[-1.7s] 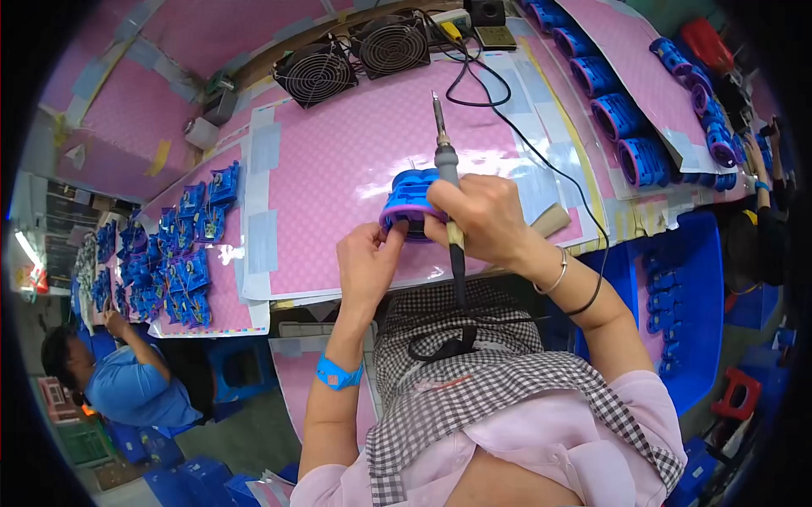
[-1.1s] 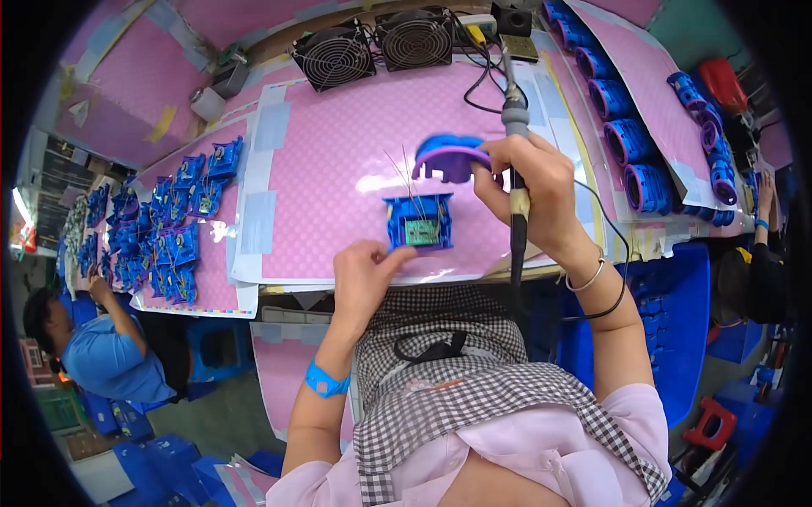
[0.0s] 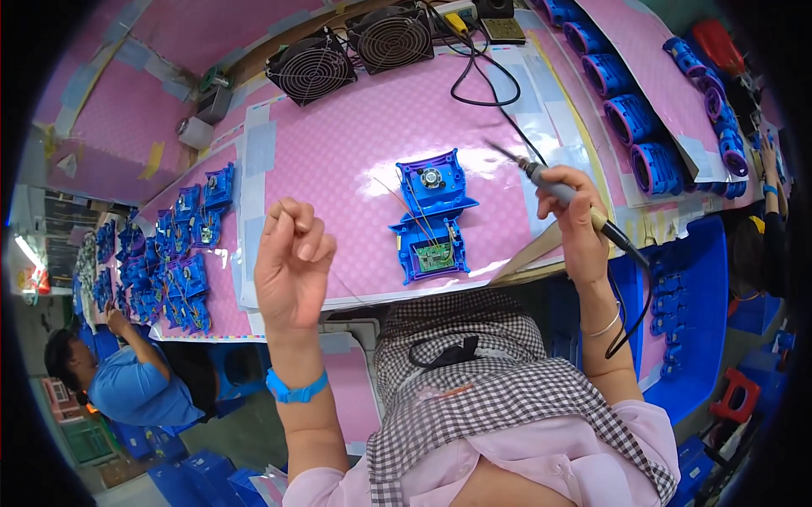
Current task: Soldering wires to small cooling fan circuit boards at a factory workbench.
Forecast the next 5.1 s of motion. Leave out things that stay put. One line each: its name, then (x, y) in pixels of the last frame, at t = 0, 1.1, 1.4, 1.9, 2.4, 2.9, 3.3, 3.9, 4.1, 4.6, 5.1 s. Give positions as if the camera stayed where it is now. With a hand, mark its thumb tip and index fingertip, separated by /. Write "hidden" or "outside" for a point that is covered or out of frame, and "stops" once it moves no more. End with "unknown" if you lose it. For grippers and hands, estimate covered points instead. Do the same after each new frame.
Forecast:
soldering iron: (565, 196) (520, 216) (518, 212) (515, 217) (538, 203) (532, 203) (531, 203) (531, 203) (530, 204) (533, 205) (541, 203)
left hand: (281, 207)/(298, 206) (403, 203)/(405, 193) (410, 202)/(415, 195) (411, 197)/(416, 190) (434, 201)/(435, 174) (439, 193)/(442, 165) (397, 185)/(392, 174) (432, 199)/(434, 192) (433, 203)/(434, 196) unknown
right hand: (583, 194)/(543, 179) (503, 216)/(499, 201) (501, 213)/(496, 197) (498, 216)/(495, 198) (521, 200)/(515, 187) (515, 203)/(510, 192) (514, 205)/(509, 192) (516, 204)/(510, 192) (515, 206)/(510, 194) (517, 204)/(512, 193) (522, 203)/(518, 189)

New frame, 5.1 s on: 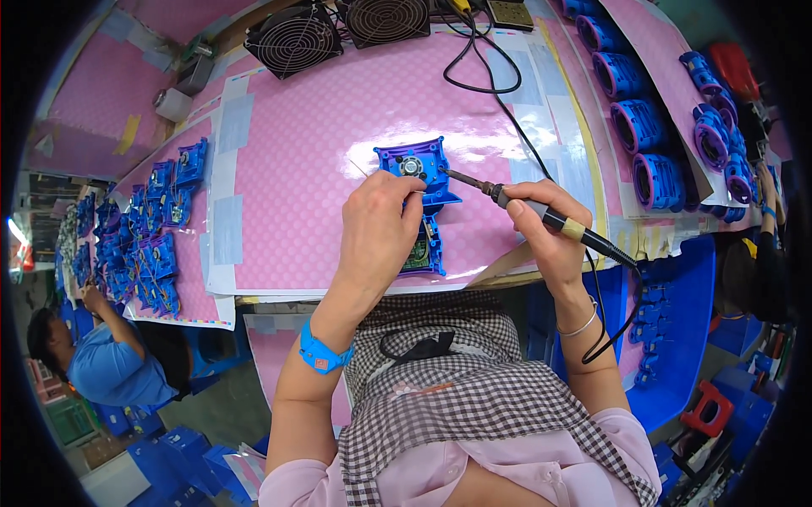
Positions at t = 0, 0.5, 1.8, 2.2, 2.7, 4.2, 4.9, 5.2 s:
soldering iron: (533, 208) (537, 207) (507, 211) (507, 212) (545, 197) (558, 181) (475, 137) (465, 151)
blue housing half with round speaker: hidden hidden hidden hidden hidden (471, 141) (411, 110) (419, 122)
blue housing half with circuit board: hidden hidden hidden hidden hidden (489, 167) (399, 228) (405, 228)
left hand: (415, 193)/(417, 186) (415, 193)/(418, 187) (399, 187)/(393, 182) (401, 195)/(402, 184) (399, 191)/(399, 182) (211, 248)/(211, 257) (380, 234)/(362, 239) (388, 240)/(365, 251)
right hand: (512, 205)/(508, 189) (517, 205)/(514, 189) (488, 208)/(483, 194) (486, 209)/(481, 194) (526, 194)/(520, 178) (514, 162)/(515, 136) (454, 145)/(461, 132) (462, 165)/(454, 151)

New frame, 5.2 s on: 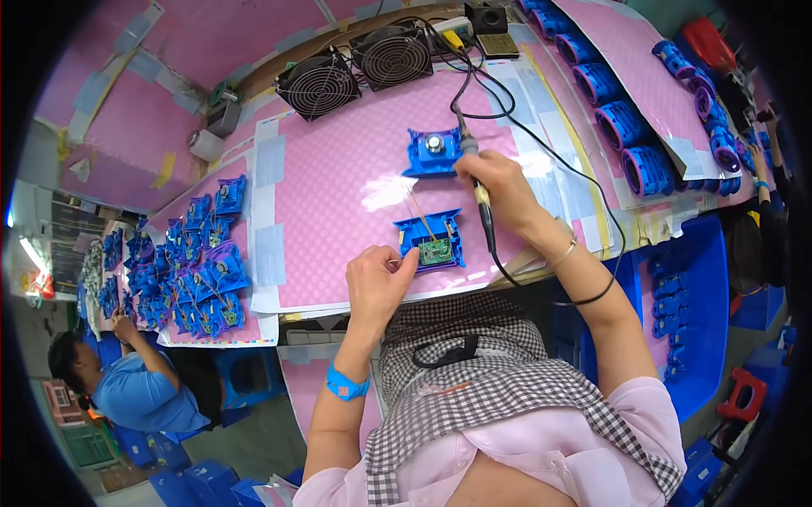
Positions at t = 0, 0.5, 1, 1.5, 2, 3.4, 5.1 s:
soldering iron: (475, 171) (544, 217) (513, 216) (511, 217) (531, 211) (525, 210) (534, 211)
blue housing half with round speaker: (434, 151) (436, 186) stops
left hand: (416, 254)/(397, 266) (390, 211)/(400, 197) (416, 195)/(415, 184) (416, 195)/(416, 183) (420, 202)/(419, 191) (397, 200)/(390, 201) (440, 204)/(437, 198)
right hand: (473, 184)/(465, 172) (543, 207)/(522, 204) (494, 215)/(490, 204) (493, 217)/(489, 205) (512, 211)/(508, 200) (509, 210)/(504, 201) (518, 211)/(513, 202)

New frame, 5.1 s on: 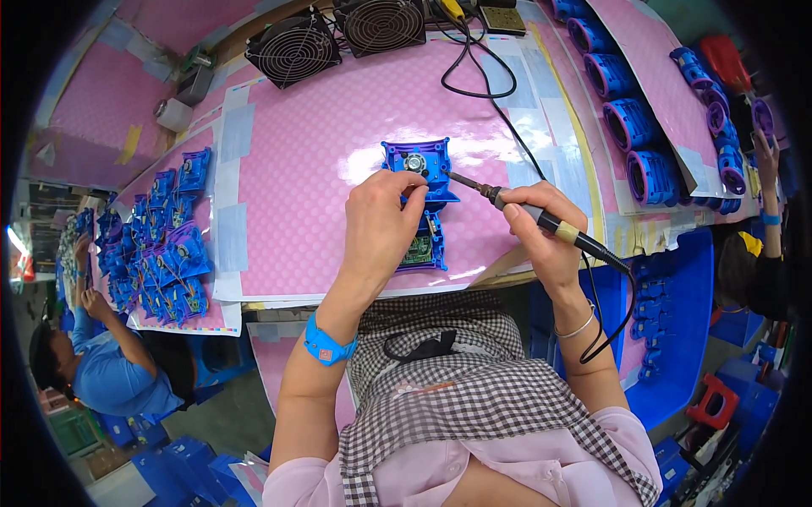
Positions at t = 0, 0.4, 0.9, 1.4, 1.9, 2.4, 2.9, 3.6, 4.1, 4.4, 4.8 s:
soldering iron: (529, 210) (532, 211) (525, 209) (502, 211) (500, 210) (540, 191) (370, 204) (717, 154) (704, 145) (547, 156) (499, 105)
blue housing half with round speaker: (417, 170) (417, 170) (417, 170) (417, 170) (417, 170) (417, 170) (342, 153) hidden hidden hidden (220, 142)
blue housing half with circuit board: (421, 243) (421, 243) (421, 243) (421, 243) (421, 243) (421, 243) (338, 228) hidden hidden hidden (214, 190)
blue housing half with round speaker: hidden hidden hidden hidden hidden hidden hidden (727, 142) (684, 100) (477, 133) (441, 128)
blue housing half with circuit board: hidden hidden hidden hidden hidden hidden hidden (718, 148) (671, 116) (478, 167) (423, 209)
left hand: (420, 190)/(418, 183) (419, 189)/(417, 182) (388, 176)/(377, 170) (402, 186)/(402, 175) (404, 186)/(404, 176) (406, 185)/(405, 176) (236, 262)/(256, 264) (286, 233)/(288, 207) (275, 249)/(283, 242) (363, 238)/(362, 249) (401, 218)/(380, 226)
right hand: (511, 209)/(506, 197) (513, 206)/(511, 195) (506, 206)/(503, 188) (483, 209)/(478, 195) (480, 208)/(477, 194) (521, 197)/(519, 178) (349, 252)/(353, 216) (700, 142)/(714, 140) (690, 129)/(698, 132) (513, 165)/(532, 153) (459, 113)/(487, 112)

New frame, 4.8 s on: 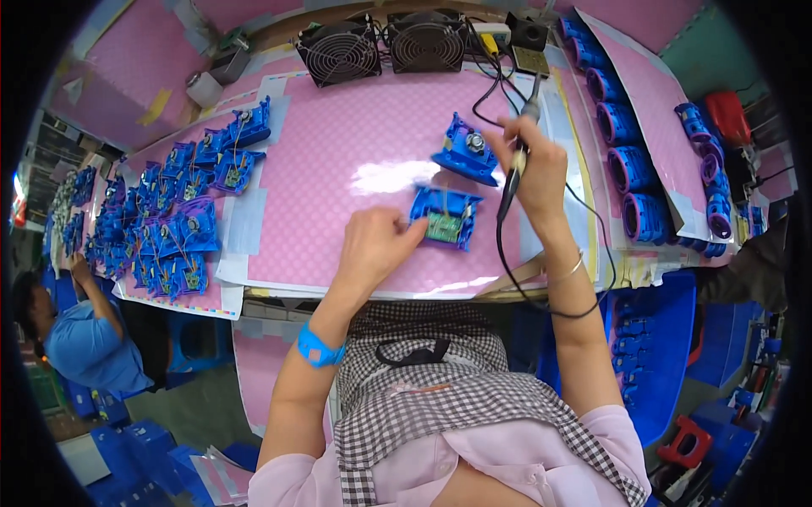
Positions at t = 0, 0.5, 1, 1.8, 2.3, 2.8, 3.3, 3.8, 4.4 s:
soldering iron: (524, 137) (511, 217) (524, 241) (522, 240) (519, 241) (549, 230) (539, 229) stops
blue housing half with round speaker: (468, 150) (447, 185) (454, 186) stops
blue housing half with circuit board: (444, 218) (445, 252) stops
left hand: (420, 225)/(398, 230) (398, 248)/(384, 249) (419, 198)/(421, 194) (427, 196)/(428, 188) (430, 196)/(433, 187) (445, 202)/(449, 189) (457, 200)/(456, 190) (363, 210)/(366, 209) (444, 204)/(442, 199)
right hand: (488, 139)/(513, 141) (480, 224)/(489, 219) (514, 239)/(510, 226) (507, 237)/(505, 224) (503, 239)/(503, 223) (534, 222)/(530, 212) (522, 225)/(518, 213) stops

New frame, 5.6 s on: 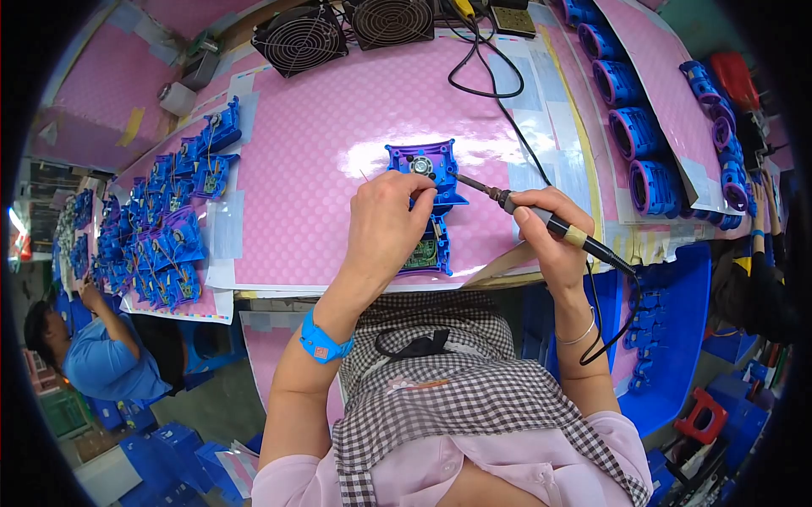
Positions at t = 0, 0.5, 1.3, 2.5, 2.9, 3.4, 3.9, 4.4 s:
soldering iron: (538, 215) (551, 213) (518, 217) (569, 202) (737, 179) (721, 158) (710, 158) (430, 126)
blue housing half with round speaker: (422, 171) (422, 171) (422, 171) (422, 171) (422, 171) (422, 171) (398, 169) (220, 213)
blue housing half with circuit board: (424, 247) (424, 247) (424, 247) (424, 247) (424, 247) (418, 247) (341, 221) (206, 266)
blue and purple cylindrical housing: hidden hidden hidden hidden (759, 198) (722, 176) (705, 108) (398, 174)
left hand: (428, 193)/(426, 183) (355, 196)/(350, 193) (400, 187)/(397, 185) (419, 183)/(417, 177) (392, 196)/(392, 189) (409, 227)/(400, 211) (397, 214)/(385, 204) (289, 227)/(280, 231)
right hand: (519, 211)/(514, 197) (533, 209)/(529, 193) (498, 215)/(493, 200) (556, 192)/(551, 175) (738, 140)/(732, 128) (721, 156)/(728, 153) (697, 127)/(706, 134) (396, 151)/(416, 133)

